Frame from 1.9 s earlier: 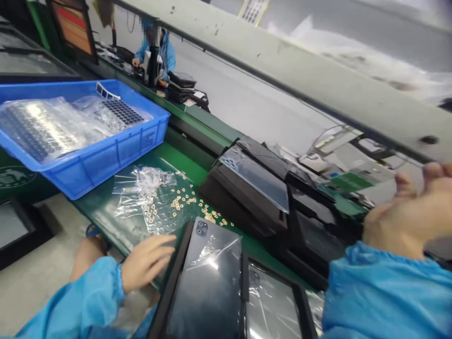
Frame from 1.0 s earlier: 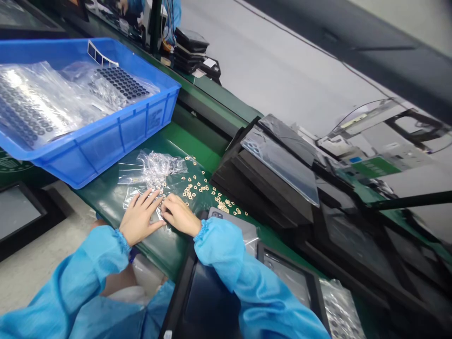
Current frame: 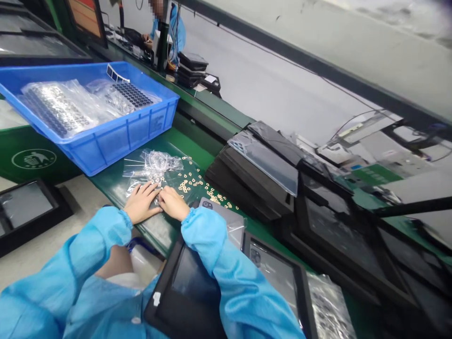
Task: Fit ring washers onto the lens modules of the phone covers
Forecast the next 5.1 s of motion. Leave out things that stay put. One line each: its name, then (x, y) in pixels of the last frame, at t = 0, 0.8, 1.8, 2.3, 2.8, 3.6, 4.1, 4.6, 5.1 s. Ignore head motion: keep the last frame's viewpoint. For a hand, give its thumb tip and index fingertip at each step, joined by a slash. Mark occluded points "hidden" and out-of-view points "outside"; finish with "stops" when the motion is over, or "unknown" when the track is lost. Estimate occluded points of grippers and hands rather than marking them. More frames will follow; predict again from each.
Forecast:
small black lens ring: hidden hidden (183, 228) (179, 227) (183, 235) hidden hidden (190, 235) hidden
left hand: (162, 208)/(161, 190) (164, 206)/(163, 193) (181, 230)/(177, 239) (176, 229)/(178, 228) (176, 233)/(184, 240) (186, 235)/(182, 253) (184, 238)/(176, 254) (181, 230)/(186, 232) (178, 234)/(187, 238)
right hand: (159, 201)/(159, 200) (163, 202)/(160, 203) (184, 226)/(182, 227) (186, 233)/(180, 230) (186, 240)/(181, 236) (185, 239)/(184, 232) (181, 241)/(183, 236) (194, 233)/(186, 234) (194, 237)/(186, 238)

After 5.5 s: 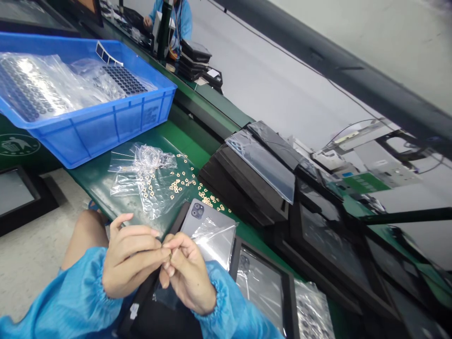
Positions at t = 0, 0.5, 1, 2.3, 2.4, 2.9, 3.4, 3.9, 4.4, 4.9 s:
small black lens ring: hidden hidden hidden (164, 241) (165, 241) (198, 221) (230, 207) hidden hidden hidden
left hand: (154, 246)/(161, 254) (159, 246)/(165, 253) (156, 249)/(162, 253) (160, 247)/(161, 245) (160, 245)/(162, 245) (157, 207)/(158, 213) (203, 185)/(202, 187) (204, 185)/(204, 188) (169, 191)/(171, 190) unknown
right hand: (174, 253)/(167, 250) (174, 253)/(169, 250) (170, 256)/(167, 251) (170, 245)/(162, 244) (170, 245)/(163, 243) (202, 219)/(196, 218) (230, 206)/(232, 211) (206, 201)/(205, 205) (202, 201)/(199, 207) (198, 201)/(198, 205)

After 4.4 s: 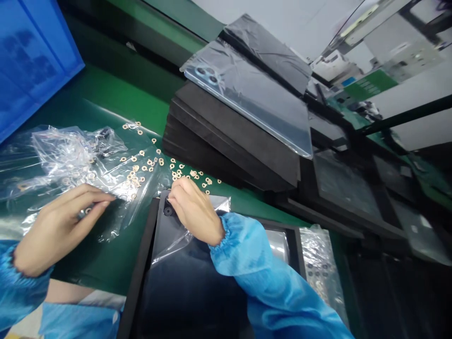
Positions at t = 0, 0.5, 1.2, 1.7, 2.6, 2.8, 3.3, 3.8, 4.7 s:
crumpled clear plastic parts bag: (71, 156) (71, 156) (88, 152) (94, 150) (84, 151) stops
right hand: (171, 197)/(170, 204) (166, 196)/(169, 199) (183, 222)/(173, 216) (188, 243)/(179, 246) stops

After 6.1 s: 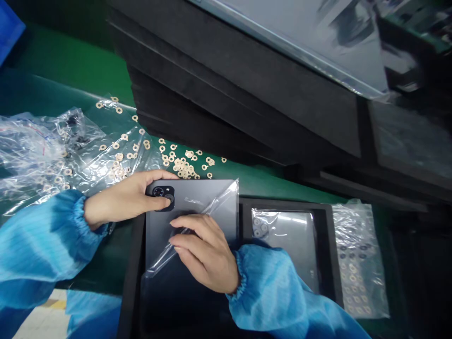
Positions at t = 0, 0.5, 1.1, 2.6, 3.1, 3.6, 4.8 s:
crumpled clear plastic parts bag: (35, 143) (35, 143) (35, 143) hidden hidden (50, 141) (50, 141)
left hand: (174, 199)/(182, 181) (158, 228)/(176, 199) (164, 232)/(174, 202) unknown

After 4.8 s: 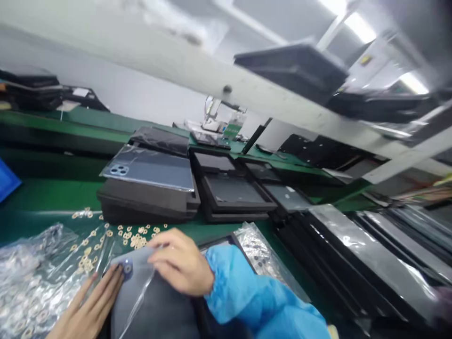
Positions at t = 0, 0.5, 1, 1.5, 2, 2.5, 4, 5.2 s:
left hand: (100, 315)/(128, 283) (111, 307)/(125, 279) (117, 305)/(125, 277) (118, 303)/(127, 279) (118, 307)/(128, 279) (121, 305)/(128, 279) (118, 311)/(126, 283) (124, 307)/(127, 277)
right hand: (154, 262)/(149, 264) (221, 95)/(222, 91) unknown

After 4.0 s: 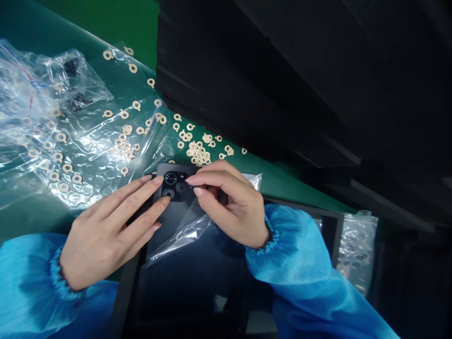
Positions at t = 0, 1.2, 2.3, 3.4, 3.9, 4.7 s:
small thin metal blade tool: (196, 186) (197, 185) (191, 186) (185, 185) (184, 185) (197, 178)
left hand: (152, 219)/(167, 199) (160, 222)/(170, 193) (166, 221)/(177, 191) (167, 214)/(176, 190) (166, 215)/(176, 191) (161, 217)/(175, 192)
right hand: (199, 189)/(185, 186) (201, 189)/(186, 185) (196, 189)/(191, 192) (191, 184)/(187, 190) (191, 185)/(187, 194) (199, 180)/(201, 186)

